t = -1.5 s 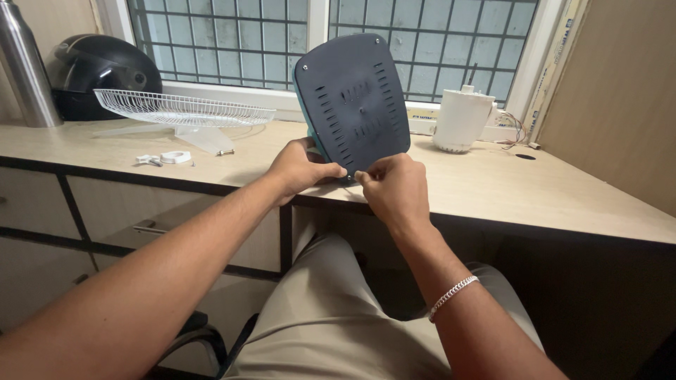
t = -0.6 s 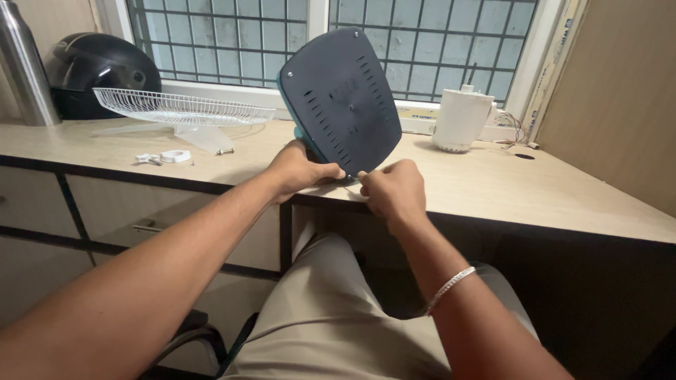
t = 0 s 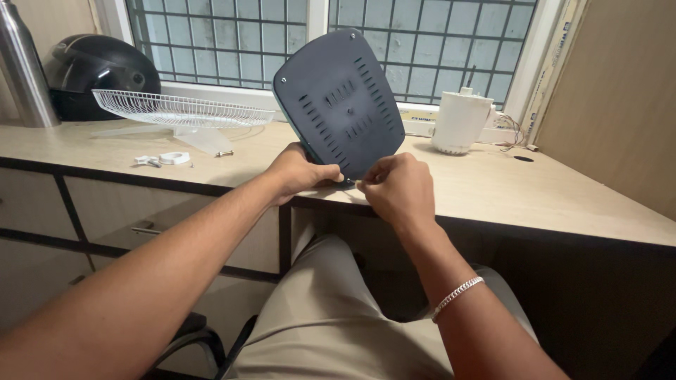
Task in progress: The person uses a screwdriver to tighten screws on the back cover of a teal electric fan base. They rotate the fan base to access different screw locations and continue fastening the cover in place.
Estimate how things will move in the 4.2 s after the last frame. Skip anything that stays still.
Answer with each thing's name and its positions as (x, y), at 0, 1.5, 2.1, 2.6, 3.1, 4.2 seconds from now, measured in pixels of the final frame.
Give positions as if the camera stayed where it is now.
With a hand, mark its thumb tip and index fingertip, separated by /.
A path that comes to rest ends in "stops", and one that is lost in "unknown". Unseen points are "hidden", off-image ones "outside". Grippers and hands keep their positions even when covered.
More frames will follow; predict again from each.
green-handled screwdriver: (361, 184) (368, 186) (372, 182) (375, 179) hidden (417, 147)
left hand: (338, 175)/(336, 167) (338, 174)/(338, 164) (339, 174)/(341, 162) (340, 170)/(339, 158) (340, 163)/(340, 153) (340, 163)/(341, 153)
right hand: (360, 184)/(369, 179) (359, 188)/(370, 183) (363, 176)/(375, 179) (358, 177)/(370, 176) (358, 171)/(369, 179) (402, 136)/(399, 167)

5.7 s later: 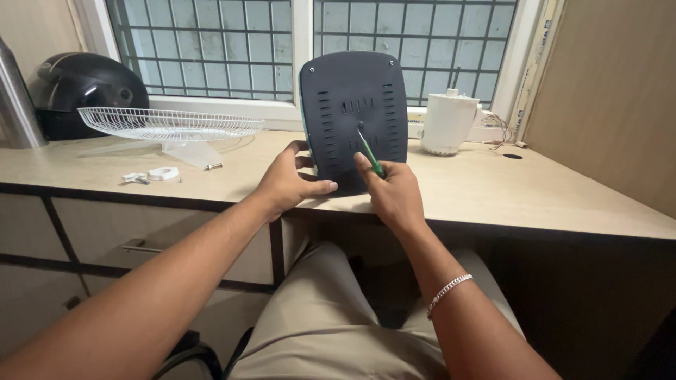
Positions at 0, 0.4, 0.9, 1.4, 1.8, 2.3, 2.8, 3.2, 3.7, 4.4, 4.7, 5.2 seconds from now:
teal fan base with dark back cover: (354, 123) (356, 125) (359, 127) (336, 127) (334, 128) (335, 127) (341, 126) (337, 125) (336, 126) (342, 127) stops
green-handled screwdriver: (373, 158) (373, 158) (439, 152) (408, 152) (404, 152) (407, 152) (394, 153) (411, 152) (408, 150) (405, 153) (387, 153) (362, 161)
left hand: (333, 186)/(315, 149) (329, 188)/(318, 149) (327, 164)/(316, 147) (331, 165)/(317, 147) (332, 163)/(321, 150) (335, 164)/(320, 148) (345, 169)/(313, 142) (332, 159)/(319, 146) (335, 159)/(321, 148) (287, 123)/(321, 130) (334, 154)/(328, 142) (338, 163)/(321, 152)
right hand: (356, 155)/(366, 192) (356, 155)/(367, 193) (430, 147)/(420, 162) (393, 146)/(390, 167) (389, 147)/(387, 169) (393, 148)/(390, 167) (384, 153)/(376, 172) (397, 154)/(390, 161) (395, 151)/(392, 165) (390, 155)/(385, 159) (377, 156)/(373, 158) (353, 166)/(348, 181)

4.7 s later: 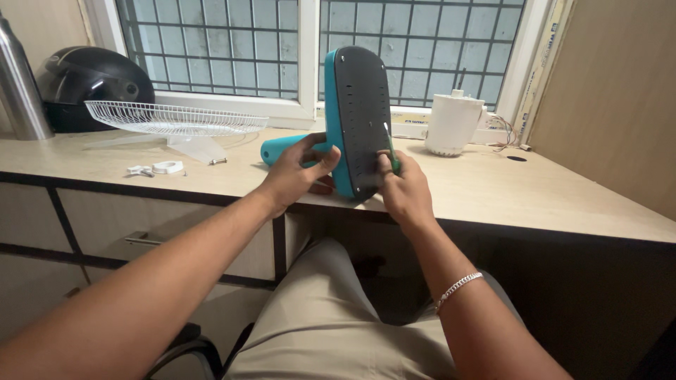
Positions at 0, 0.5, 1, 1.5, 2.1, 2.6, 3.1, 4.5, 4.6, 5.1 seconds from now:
teal fan base with dark back cover: (356, 125) (352, 122) (328, 115) (336, 115) (336, 115) (336, 115) (336, 115) (338, 116) (335, 116) (313, 112)
green-handled screwdriver: (392, 152) (367, 159) (345, 178) (374, 156) (385, 152) (381, 152) (377, 149) (403, 149) (405, 147) (389, 155)
left hand: (340, 151)/(333, 139) (343, 160)/(326, 149) (302, 144)/(284, 150) (215, 159)/(198, 147) (208, 176)/(196, 167) (210, 174)/(197, 165) (245, 163)/(255, 150) (337, 157)/(289, 136) (329, 163)/(301, 162) (291, 134)/(269, 140)
right hand: (382, 154)/(377, 157) (358, 164)/(352, 179) (338, 185)/(335, 189) (360, 164)/(353, 179) (370, 156)/(361, 173) (368, 155)/(362, 176) (369, 144)/(365, 174) (386, 152)/(380, 159) (387, 152)/(380, 160) (365, 161)/(368, 163)

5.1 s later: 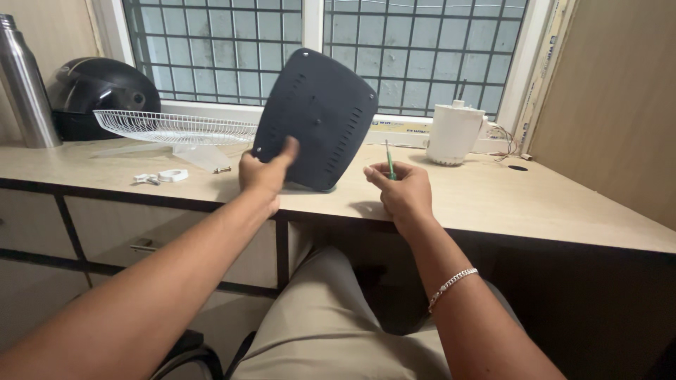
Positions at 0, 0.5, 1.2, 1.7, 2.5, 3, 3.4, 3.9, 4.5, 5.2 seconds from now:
teal fan base with dark back cover: (315, 121) (353, 141) (376, 143) stops
green-handled screwdriver: (390, 164) (374, 169) (358, 177) (357, 178) (346, 181) (346, 182) (348, 181) (350, 178) (350, 180) (367, 170)
left hand: (293, 142)/(272, 148) (322, 155)/(306, 157) (333, 178)/(331, 171) (335, 180)/(328, 170) (333, 179)/(330, 172) (333, 178)/(330, 171) (335, 178)/(331, 172) (335, 179)/(330, 171) (335, 179)/(330, 172) (349, 191)/(316, 129)
right hand: (366, 170)/(370, 172) (353, 181)/(360, 183) (343, 191)/(348, 187) (343, 194)/(352, 189) (344, 191)/(349, 183) (342, 189)/(349, 181) (342, 188)/(349, 182) (342, 188)/(352, 184) (346, 189)/(351, 185) (359, 172)/(373, 163)

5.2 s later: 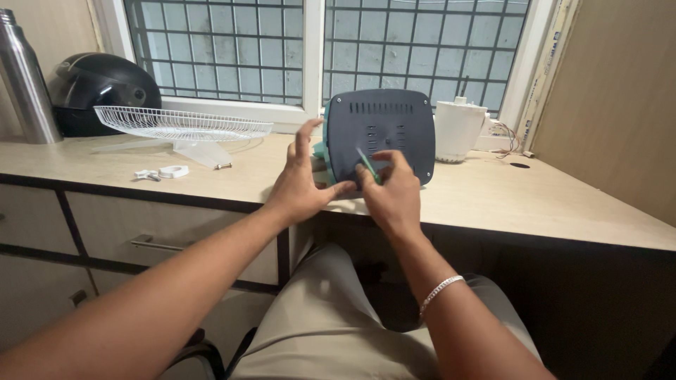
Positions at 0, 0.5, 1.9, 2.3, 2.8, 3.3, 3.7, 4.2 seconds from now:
teal fan base with dark back cover: (380, 141) (379, 139) (364, 136) stops
green-handled screwdriver: (370, 167) (387, 176) (375, 180) stops
left hand: (352, 188)/(319, 125) (345, 194)/(345, 179) (340, 190)/(336, 176) stops
right hand: (363, 169)/(376, 160) (381, 178)/(389, 148) (353, 178)/(362, 179) (351, 180)/(360, 179) (352, 178)/(368, 175) (350, 182)/(364, 177) (355, 176)/(367, 169) (350, 179)/(363, 182)

